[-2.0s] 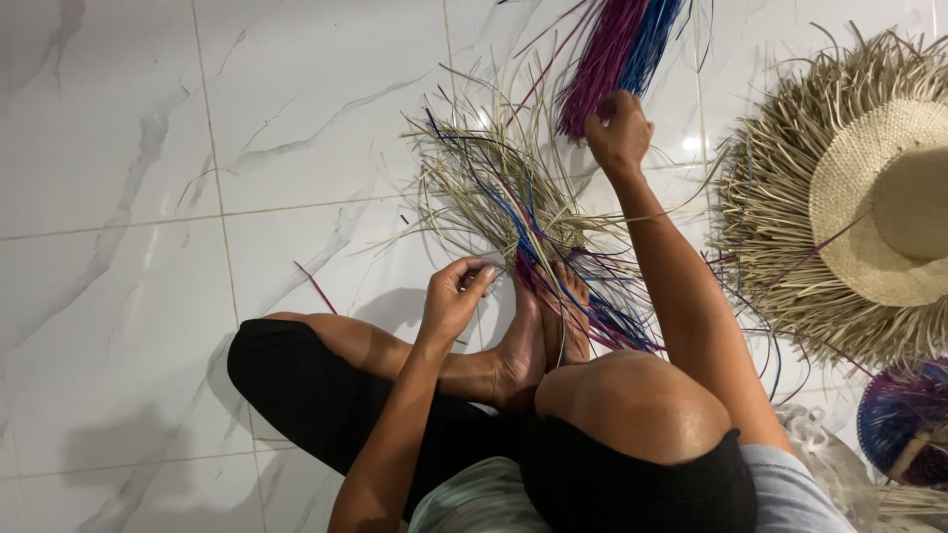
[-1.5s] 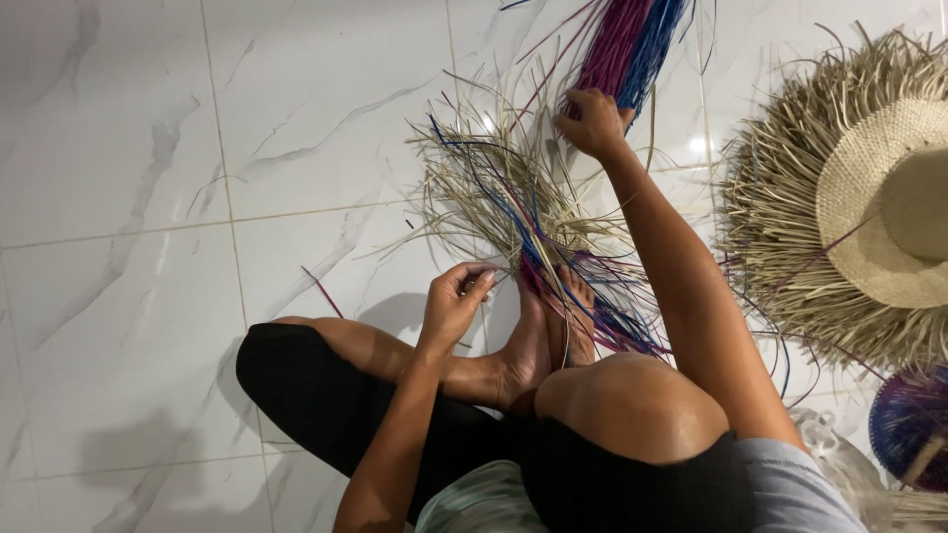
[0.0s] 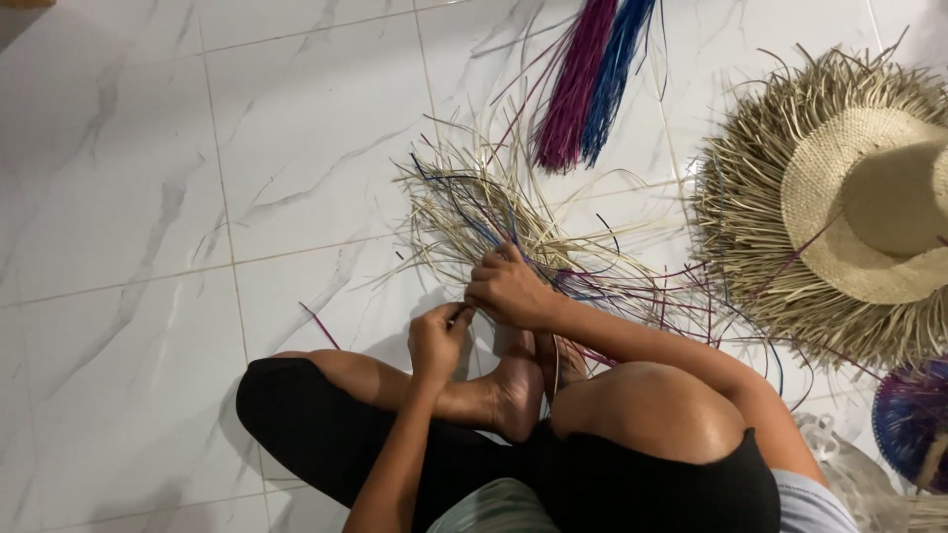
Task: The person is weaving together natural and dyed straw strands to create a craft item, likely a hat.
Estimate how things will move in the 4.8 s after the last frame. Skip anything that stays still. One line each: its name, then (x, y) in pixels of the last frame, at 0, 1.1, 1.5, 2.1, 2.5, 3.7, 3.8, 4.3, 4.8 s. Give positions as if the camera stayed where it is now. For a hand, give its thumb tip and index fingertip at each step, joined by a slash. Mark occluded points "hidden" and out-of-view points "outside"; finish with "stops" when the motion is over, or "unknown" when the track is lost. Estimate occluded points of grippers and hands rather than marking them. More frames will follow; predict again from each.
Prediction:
magenta straw strand: (465, 306) (113, 187) (475, 242) (468, 272) (504, 242) (521, 227) (521, 227) (524, 258) (522, 258)
left hand: (471, 311)/(470, 309) (154, 332)/(152, 318) (452, 253)/(458, 245) (463, 283)/(467, 284) (457, 313)/(461, 316) (510, 263)/(516, 263) (509, 264)/(518, 269) (502, 275)/(504, 281) (492, 280)/(498, 282)
right hand: (464, 300)/(481, 297) (742, 144)/(736, 163) (723, 212)/(726, 218) (472, 269)/(485, 272) (568, 169)/(570, 174) (504, 254)/(507, 257) (508, 247)/(508, 259) (523, 241)/(522, 243) (544, 229)/(540, 238)

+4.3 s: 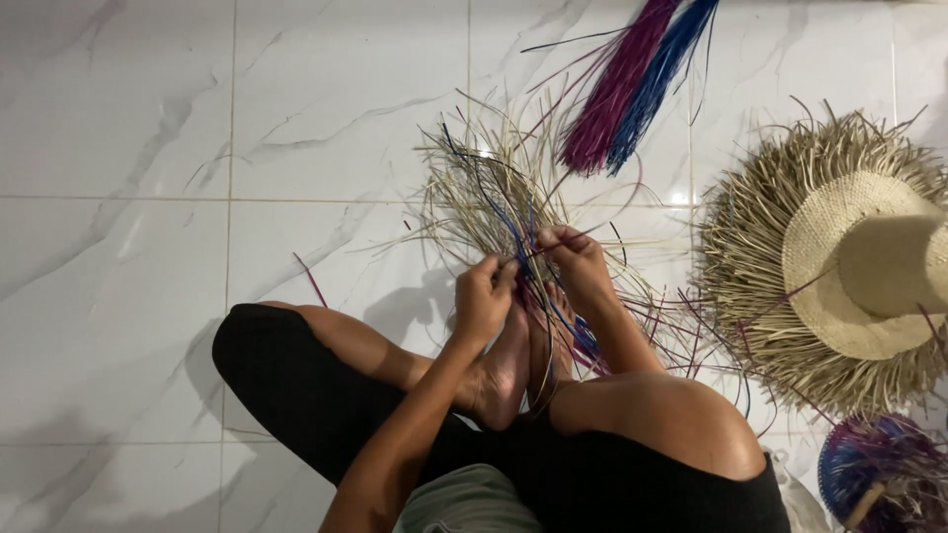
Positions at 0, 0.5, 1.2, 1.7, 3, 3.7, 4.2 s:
magenta straw strand: (539, 252) (536, 252) (542, 244) (563, 228) (579, 230) (572, 215) hidden
left hand: (514, 265)/(514, 272) (503, 269)/(508, 272) (426, 245)/(430, 225) (524, 251)/(513, 251) stops
right hand: (542, 235)/(541, 236) (563, 227)/(557, 234) (552, 243)/(556, 242) (538, 242)/(543, 240) (535, 259)/(541, 260) (528, 236)/(526, 237) (540, 267)/(542, 264)

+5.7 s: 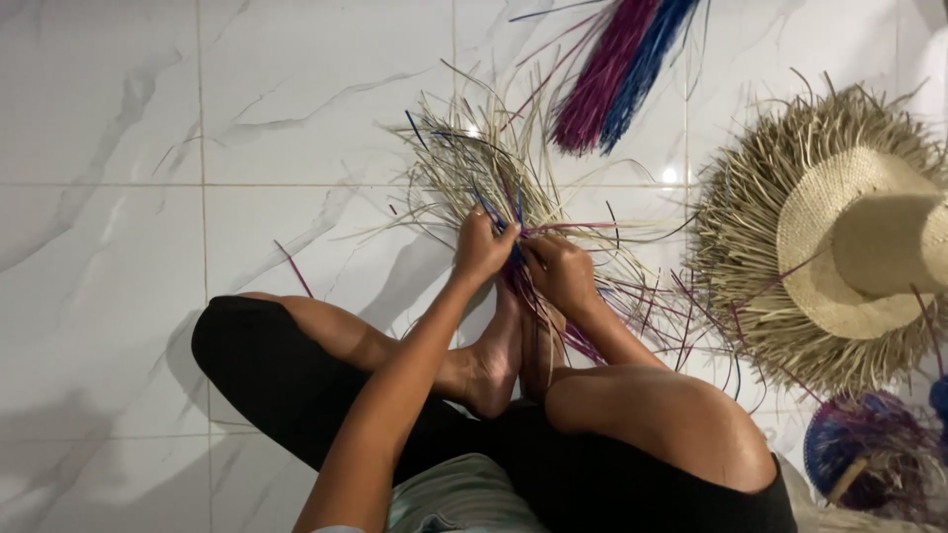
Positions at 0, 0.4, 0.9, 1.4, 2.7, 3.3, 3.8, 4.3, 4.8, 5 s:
partly woven straw piece: (517, 234) (517, 232) (512, 233) (511, 234) (501, 240) stops
left hand: (517, 231)/(503, 234) (520, 231)/(500, 244) (507, 215)/(486, 205) (504, 209)/(503, 214) (496, 243)/(490, 242) (493, 237)/(495, 233) stops
right hand: (525, 253)/(523, 247) (531, 231)/(537, 228) (523, 233)/(533, 231) (521, 235)/(531, 233) (505, 238)/(512, 233) (509, 229)/(514, 226) (504, 235)/(509, 227) (490, 244)/(499, 243) (502, 228)/(507, 223) (501, 242)/(507, 242)

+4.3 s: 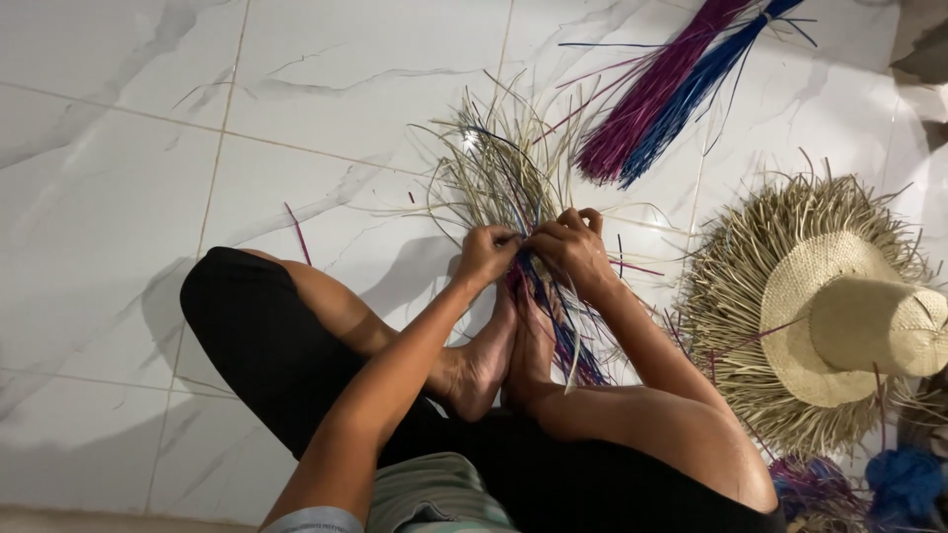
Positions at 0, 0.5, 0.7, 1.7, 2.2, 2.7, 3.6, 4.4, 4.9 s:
right hand: (525, 247)/(533, 248) (531, 236)/(537, 232) (531, 248)/(537, 249) (535, 255)/(540, 252) (539, 243)/(547, 245) (549, 227)/(539, 223) (525, 239)/(531, 240) (531, 224)/(537, 237) (527, 165)/(544, 153)

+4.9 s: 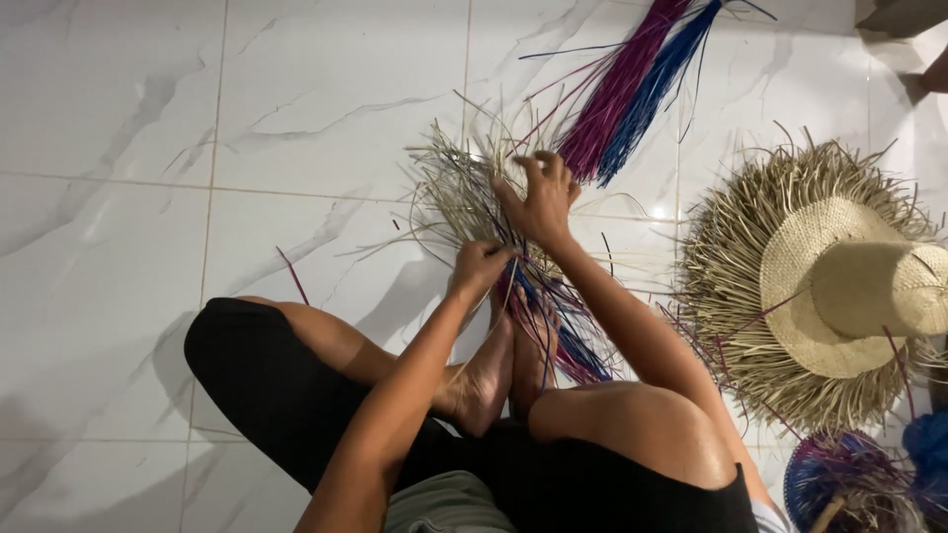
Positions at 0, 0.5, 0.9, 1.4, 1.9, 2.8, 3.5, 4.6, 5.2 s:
partly woven straw piece: (515, 252) (517, 251) (519, 268) (519, 268) (519, 268) (519, 268) (492, 254) (458, 312) (467, 324)
magenta straw strand: hidden hidden hidden (590, 157) (557, 233) (544, 284) (506, 244) (490, 275) (485, 278)
left hand: (511, 248)/(507, 255) (506, 235)/(502, 252) (445, 259)/(440, 264) (487, 271)/(483, 254) (500, 273)/(500, 264) (475, 297)/(470, 281) (504, 264)/(495, 266) (440, 234)/(411, 221) (465, 302)/(462, 302)
right hand: (495, 181)/(512, 167) (568, 177)/(566, 159) (580, 151)/(583, 149) (569, 187)/(576, 195) (547, 276)/(546, 277) (558, 293)/(555, 272) (488, 247)/(491, 237) (495, 278)/(494, 275) (500, 262)/(504, 260)

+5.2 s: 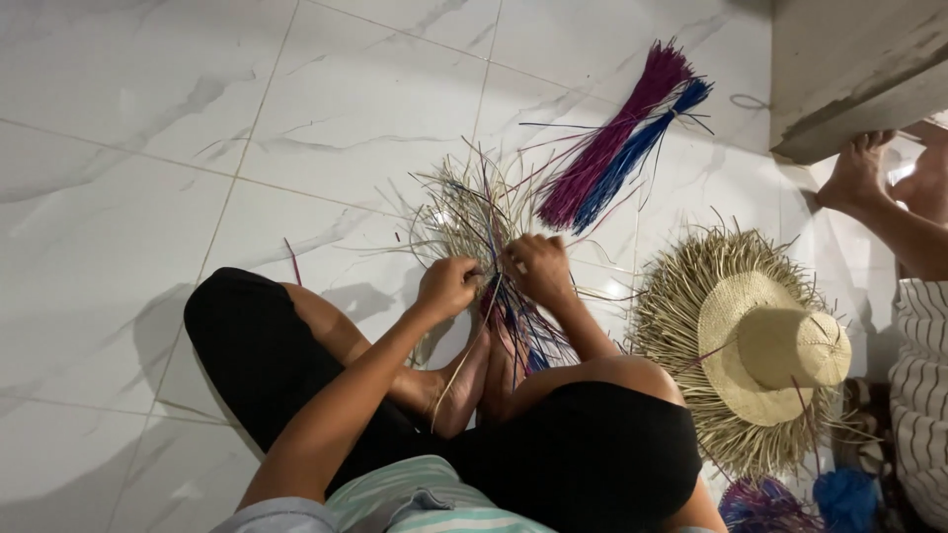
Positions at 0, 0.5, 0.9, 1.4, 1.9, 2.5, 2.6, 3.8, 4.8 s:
magenta straw strand: (496, 266) (541, 270) (510, 277) (498, 290) (542, 256) (503, 235) (499, 241) (544, 239) (525, 195)
left hand: (478, 283)/(474, 284) (427, 323)/(432, 317) (463, 283)/(470, 283) (487, 291)/(487, 292) (426, 305)/(430, 306) (486, 252)/(490, 249) (489, 255)/(490, 251) (454, 274)/(460, 279) (518, 246)/(518, 256)
right hand: (509, 257)/(513, 255) (670, 233)/(671, 233) (639, 221)/(634, 204) (499, 280)/(504, 282) (662, 212)/(658, 209) (521, 242)/(515, 236) (502, 251)/(499, 246) (639, 215)/(641, 216) (528, 248)/(532, 245)

